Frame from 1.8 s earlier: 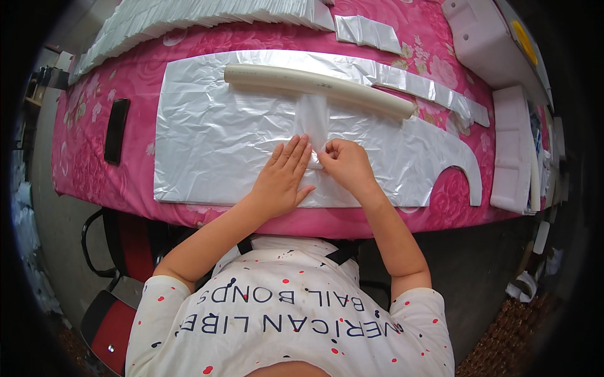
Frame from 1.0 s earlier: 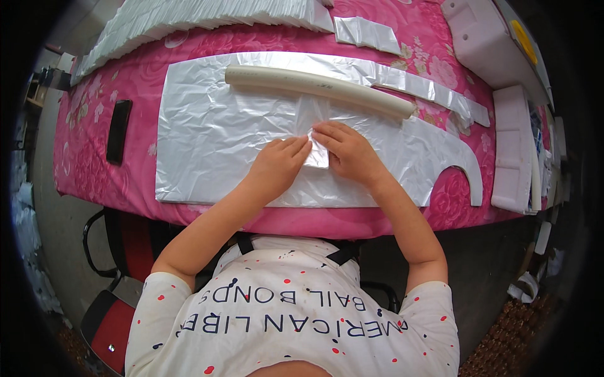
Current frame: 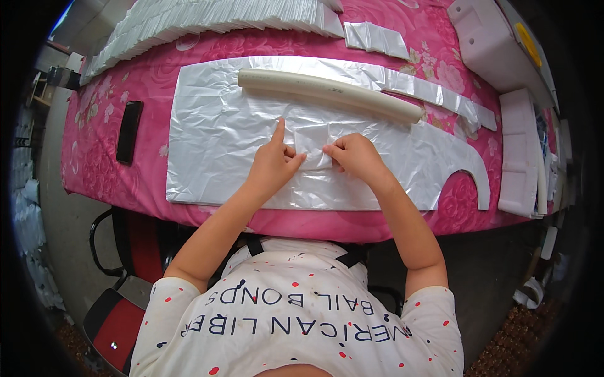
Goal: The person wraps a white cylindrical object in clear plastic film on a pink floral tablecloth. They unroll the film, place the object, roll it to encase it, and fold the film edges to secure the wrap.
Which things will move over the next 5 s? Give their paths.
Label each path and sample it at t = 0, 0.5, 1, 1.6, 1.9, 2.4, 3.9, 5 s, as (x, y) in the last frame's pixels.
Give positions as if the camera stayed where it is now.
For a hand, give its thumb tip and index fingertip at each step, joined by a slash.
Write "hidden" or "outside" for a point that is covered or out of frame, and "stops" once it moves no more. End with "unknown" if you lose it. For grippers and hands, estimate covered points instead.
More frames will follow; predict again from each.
white plastic pipe: (332, 90) (332, 90) (332, 90) (332, 90) (332, 90) (332, 90) (333, 167) (354, 159)
small folded plastic bag: (313, 148) (325, 153) (323, 155) (272, 228) (298, 208) (405, 45) (411, 53) (411, 53)
left hand: (303, 157)/(280, 121) (331, 172)/(323, 129) (337, 179)/(319, 124) (269, 242)/(279, 211) (286, 224)/(290, 180) (273, 202)/(279, 150) (343, 202)/(342, 155) (353, 178)/(352, 178)
right hand: (327, 148)/(334, 163) (325, 145)/(335, 161) (331, 151)/(340, 156) (314, 216)/(310, 198) (311, 203)/(305, 193) (414, 53)/(409, 40) (442, 162)/(448, 146) (341, 222)/(348, 210)

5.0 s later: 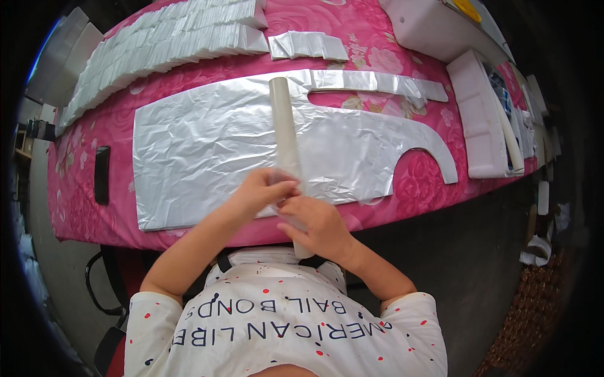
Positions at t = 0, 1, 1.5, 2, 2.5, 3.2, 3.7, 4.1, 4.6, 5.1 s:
white plastic pipe: (290, 162) (306, 166) (301, 166) stops
thin translucent plastic bag: (260, 146) (260, 146) (260, 146) (256, 146) (256, 148) (259, 145) (247, 135) (230, 149) (211, 148) (219, 151)
left hand: (291, 180)/(294, 180) (217, 168)/(224, 144) (287, 174)/(286, 144) (288, 175)/(287, 145) (287, 177)/(286, 146) (289, 177)/(287, 145) (292, 173)/(288, 145) (294, 176)/(291, 144) (266, 108)/(268, 91) (259, 91)/(269, 92)
right hand: (285, 223)/(289, 211) (302, 234)/(318, 231) (300, 223)/(319, 222) (308, 78)/(305, 78) (444, 76)/(437, 66) (454, 67)/(448, 65) (185, 129)/(178, 121) (149, 207)/(142, 179) (272, 186)/(261, 159) (294, 191)/(286, 159)

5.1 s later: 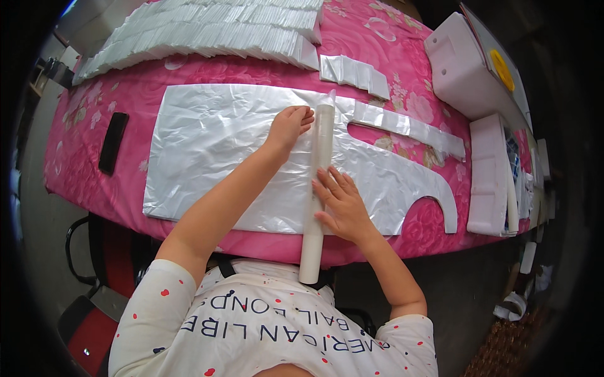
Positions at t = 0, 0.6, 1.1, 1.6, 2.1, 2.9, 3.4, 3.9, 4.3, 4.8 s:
white plastic pipe: (319, 191) (243, 176) (195, 175) (185, 174) (211, 174) (226, 209) (225, 223) (224, 225) (213, 259) (260, 204)
thin translucent plastic bag: (250, 156) (221, 164) (193, 150) (178, 146) (206, 141) (241, 167) (236, 197) (232, 202) (319, 163) (289, 163)
left hand: (303, 106)/(310, 109) (139, 205)/(145, 198) (159, 234)/(155, 220) (191, 248)/(175, 222) (198, 259)/(218, 233) (209, 233)/(218, 247) (209, 262)/(213, 259) (212, 265)/(215, 257) (195, 287)/(199, 276) (243, 209)/(251, 189)
right hand: (314, 213)/(314, 181) (258, 199)/(243, 175) (164, 186)/(154, 163) (167, 150)/(186, 121) (185, 139)/(201, 122) (254, 165)/(265, 152) (284, 137)/(283, 135) (265, 146)/(267, 150) (373, 120)/(373, 121) (332, 117)/(331, 120)

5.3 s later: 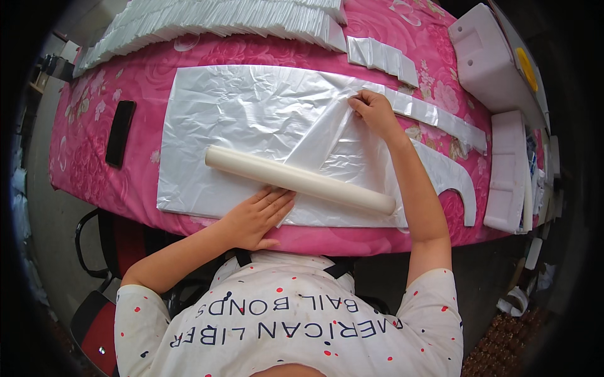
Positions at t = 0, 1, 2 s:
white plastic pipe: (298, 180) (372, 162) (318, 107)
thin translucent plastic bag: (316, 146) (308, 154) (304, 166)
left hand: (282, 244)/(290, 201) (296, 250)/(310, 214) (296, 252)/(309, 231)
right hand: (350, 100)/(351, 98) (381, 187)/(385, 163) (335, 125)/(329, 99)

